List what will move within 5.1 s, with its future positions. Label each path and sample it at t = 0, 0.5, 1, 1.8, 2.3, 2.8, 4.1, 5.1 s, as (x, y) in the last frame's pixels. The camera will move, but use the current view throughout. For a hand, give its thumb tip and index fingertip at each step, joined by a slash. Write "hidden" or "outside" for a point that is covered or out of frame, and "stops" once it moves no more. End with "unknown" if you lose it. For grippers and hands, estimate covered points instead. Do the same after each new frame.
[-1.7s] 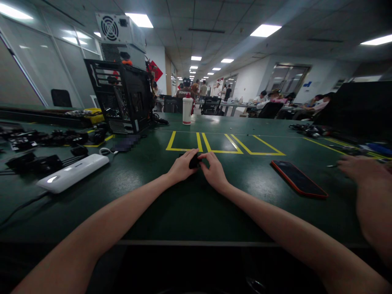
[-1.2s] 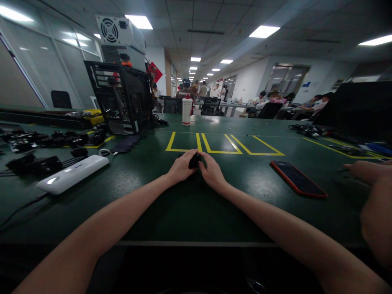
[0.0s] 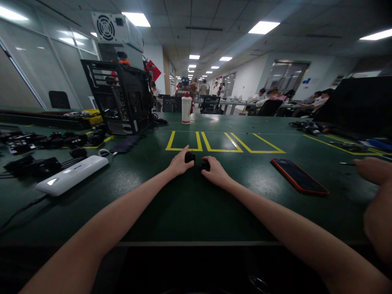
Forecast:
black computer mouse: (189, 157) (190, 157) (194, 164) (171, 234) (139, 211) (113, 191) (192, 160) (192, 162)
left hand: (194, 162)/(191, 146) (192, 162)/(192, 146) (195, 170)/(201, 160) (172, 253)/(193, 232) unknown
right hand: (203, 170)/(202, 159) (204, 170)/(203, 159) (208, 174)/(207, 165) (185, 255)/(186, 210) (244, 214)/(238, 199) (234, 207)/(225, 198) (199, 164)/(196, 156) (199, 166)/(196, 158)

